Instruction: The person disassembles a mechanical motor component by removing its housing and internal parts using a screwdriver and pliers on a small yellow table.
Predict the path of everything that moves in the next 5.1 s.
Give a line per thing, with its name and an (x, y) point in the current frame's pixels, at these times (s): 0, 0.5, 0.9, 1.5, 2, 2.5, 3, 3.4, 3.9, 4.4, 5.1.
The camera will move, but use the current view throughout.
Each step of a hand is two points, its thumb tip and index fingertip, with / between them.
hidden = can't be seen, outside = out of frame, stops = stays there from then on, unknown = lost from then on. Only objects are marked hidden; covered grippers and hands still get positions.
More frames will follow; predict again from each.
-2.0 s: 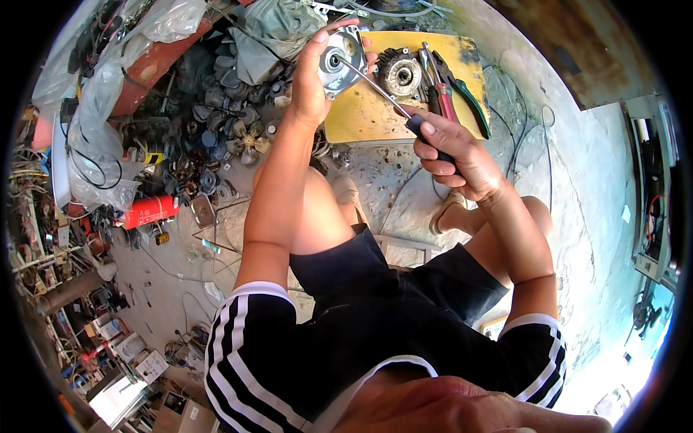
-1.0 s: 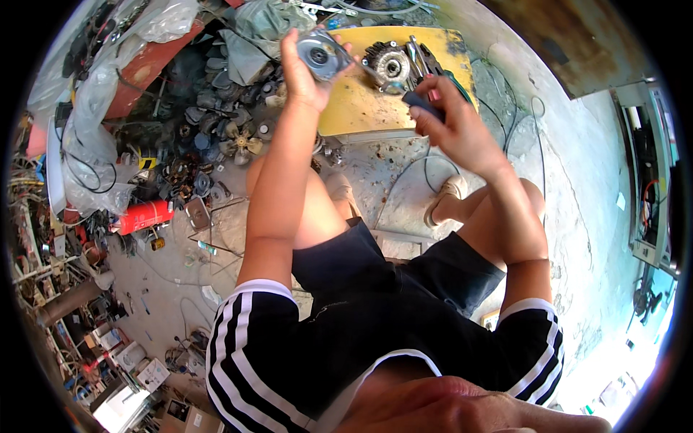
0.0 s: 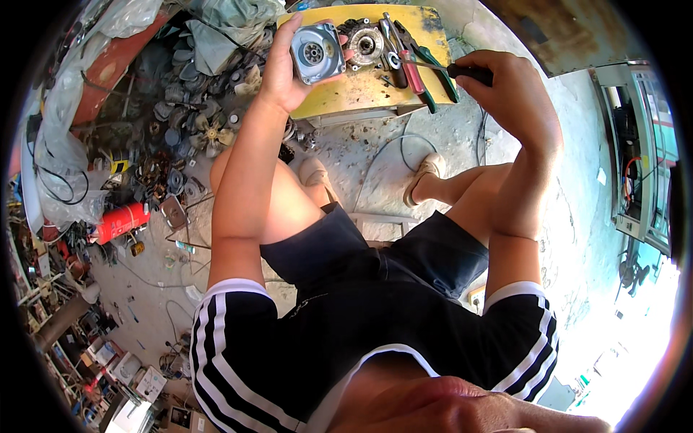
square silver motor end cover: (316, 53) (334, 49) (320, 39) (321, 46) (325, 45) (326, 41) (329, 46) (331, 51) (335, 46) (332, 47) (337, 50)
long black-handled screwdriver: (450, 70) (460, 57) (434, 54) (425, 58) (414, 82) (411, 113) (416, 116) (417, 118) (403, 117) (412, 121) (410, 121)
left hand: (294, 17)/(335, 25) (305, 11)/(355, 21) (279, 3)/(342, 4) (296, 5)/(349, 11) (297, 2)/(351, 16) outside/(347, 6) (301, 1)/(361, 10) (307, 4)/(367, 19) (304, 3)/(366, 14) (305, 4)/(364, 12) (320, 10)/(367, 18)
right hand: (466, 79)/(464, 65) (477, 68)/(476, 51) (456, 69)/(448, 48) (448, 71)/(436, 53) (435, 87)/(420, 81) (429, 123)/(414, 112) (433, 126)/(419, 114) (433, 128)/(420, 116) (423, 128)/(406, 117) (430, 133)/(415, 121) (424, 134)/(413, 119)

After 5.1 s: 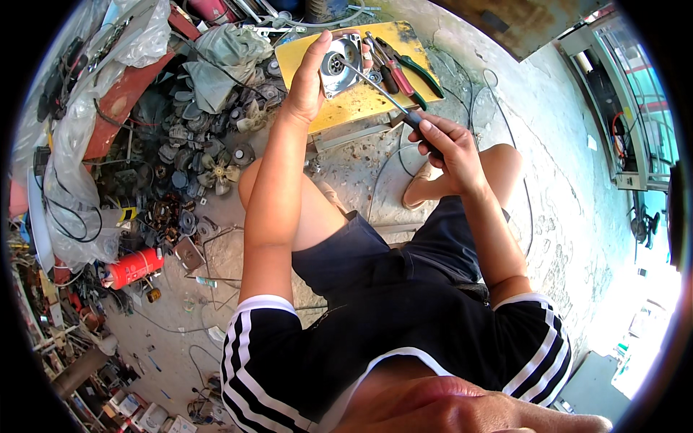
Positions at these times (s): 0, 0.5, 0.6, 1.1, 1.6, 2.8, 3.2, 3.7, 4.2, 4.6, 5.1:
square silver motor end cover: (339, 64) (340, 62) (341, 61) (334, 65) (347, 68) (366, 83) (366, 86) (370, 95) (363, 82) stops
long black-handled screwdriver: (409, 116) (401, 117) (406, 115) (422, 105) (435, 106) (438, 123) (440, 120) (445, 107) (442, 98) (441, 98) (440, 106)
left hand: (322, 31)/(358, 35) (312, 29)/(350, 35) (311, 30)/(351, 35) (312, 32)/(340, 45) (324, 31)/(365, 46) (336, 38)/(383, 57) (333, 37)/(394, 61) (362, 49)/(392, 78) (336, 38)/(382, 57) stops
right hand: (423, 123)/(411, 115) (420, 120)/(409, 123) (426, 118)/(411, 120) (431, 114)/(434, 105) (443, 118)/(441, 104) (449, 138)/(446, 121) (453, 133)/(446, 116) (464, 120)/(456, 101) (463, 111)/(450, 94) (460, 111)/(453, 94) (457, 121)/(453, 104)

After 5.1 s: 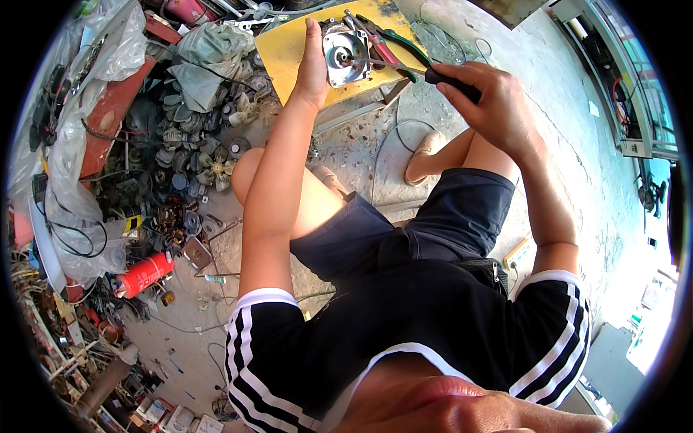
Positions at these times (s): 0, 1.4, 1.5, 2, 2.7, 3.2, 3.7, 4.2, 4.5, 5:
square silver motor end cover: (345, 58) (347, 58) (348, 58) (345, 57) (362, 70) (339, 58) (347, 63) (345, 68) (355, 66) (357, 61)
long black-handled screwdriver: (427, 75) (427, 84) (425, 84) (438, 82) (437, 88) (447, 87) (428, 97) (414, 101) (418, 95) (434, 84)
left hand: (307, 20)/(361, 31) (307, 23)/(358, 33) (312, 24)/(359, 30) (309, 23)/(356, 30) (340, 34)/(376, 51) (291, 25)/(355, 31) (304, 28)/(363, 36) (300, 42)/(357, 45) (326, 36)/(362, 38) (332, 33)/(361, 39)
right hand: (446, 88)/(440, 72) (444, 96)/(437, 80) (441, 95)/(436, 81) (453, 93)/(452, 78) (454, 98)/(447, 79) (463, 99)/(460, 82) (442, 100)/(435, 94) (430, 103)/(420, 106) (432, 95)/(424, 97) (446, 83)/(440, 86)

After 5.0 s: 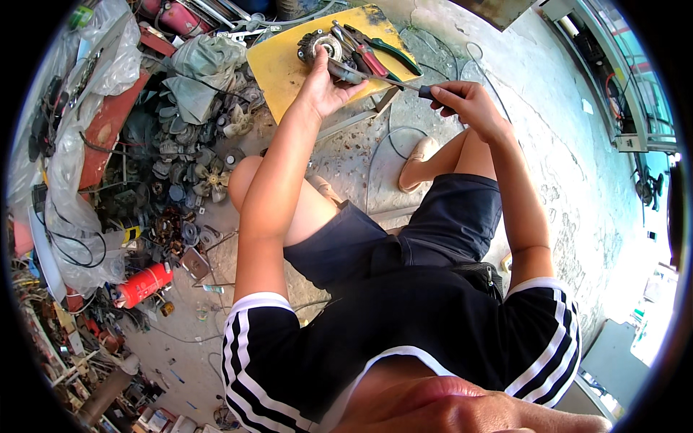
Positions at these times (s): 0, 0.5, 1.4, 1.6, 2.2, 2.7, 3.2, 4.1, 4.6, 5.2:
square silver motor end cover: (345, 71) (350, 67) (350, 68) (351, 68) (349, 65) (264, 88) (269, 63) (260, 68) stops
long black-handled screwdriver: (421, 91) (418, 79) (419, 87) (413, 86) (417, 76) (408, 87) (410, 90) (418, 68) (408, 61) (366, 62)
left hand: (320, 44)/(350, 49) (316, 44)/(356, 48) (315, 46)/(352, 52) (319, 45)/(352, 52) (318, 45)/(350, 52) (247, 64)/(261, 71) (269, 45)/(243, 48) (335, 66)/(307, 36) (330, 52)/(291, 35) (328, 68)/(281, 43)
right hand: (433, 90)/(428, 93) (427, 78)/(422, 83) (428, 91)/(423, 91) (421, 89)/(417, 93) (425, 81)/(419, 84) (422, 93)/(416, 93) (426, 97)/(421, 95) (423, 79)/(426, 69) (410, 68)/(414, 53) (389, 78)/(379, 55)

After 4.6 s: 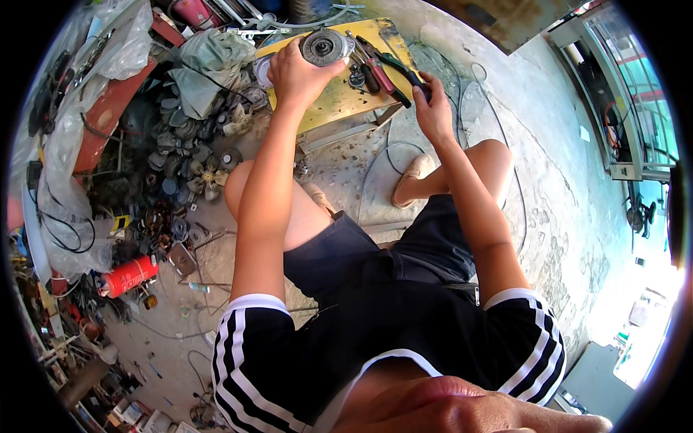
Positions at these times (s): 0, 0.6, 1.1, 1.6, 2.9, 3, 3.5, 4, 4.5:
long black-handled screwdriver: (416, 80) (381, 77) (405, 69) (389, 64) (379, 64) stops
metal motor housing with round hub: (325, 48) (321, 60) (305, 62) (303, 65) (345, 98) (342, 100) (346, 103) (348, 112) (352, 116)
small shiny cylindrical rotor: hidden hidden (316, 62) (313, 67) (358, 93) (356, 94) (358, 97) (360, 114) (364, 113)
left hand: (340, 63)/(302, 41) (336, 79)/(291, 48) (290, 57)/(303, 61) (277, 56)/(317, 64) (357, 140)/(348, 58) (355, 142)/(349, 61) (360, 146)/(354, 68) (363, 154)/(365, 77) (365, 155)/(372, 84)
right hand: (416, 86)/(422, 71) (396, 95)/(389, 71) (410, 80)/(412, 63) (396, 76)/(395, 65) (352, 107)/(353, 102) (351, 110)/(352, 102) (351, 112)/(356, 111) (353, 109)/(359, 128) (357, 129)/(364, 120)

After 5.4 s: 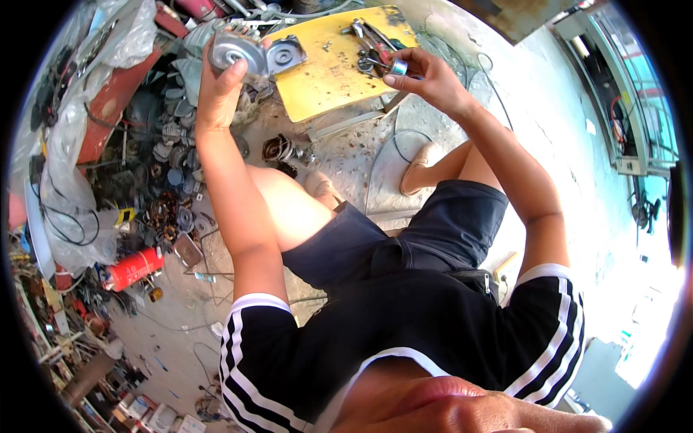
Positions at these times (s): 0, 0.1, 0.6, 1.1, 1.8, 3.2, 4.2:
long black-handled screwdriver: (387, 41) (387, 41) (387, 41) (387, 41) (387, 41) (397, 56) (392, 90)
metal motor housing with round hub: (238, 56) (221, 58) hidden hidden hidden (259, 48) (311, 60)
small shiny cylindrical rotor: (397, 68) (379, 76) (343, 167) (341, 157) (338, 142) stops
left hand: (242, 60)/(232, 30) (218, 61)/(221, 34) (219, 54)/(232, 41) (181, 29)/(223, 11) (208, 13)/(245, 8) (210, 47)/(268, 31) (275, 34)/(322, 43)
right hand: (385, 76)/(388, 60) (366, 85)/(369, 75) (329, 160)/(335, 165) (328, 158)/(330, 163) (335, 174)/(334, 177) (407, 69)/(412, 66) (412, 115)/(408, 91)

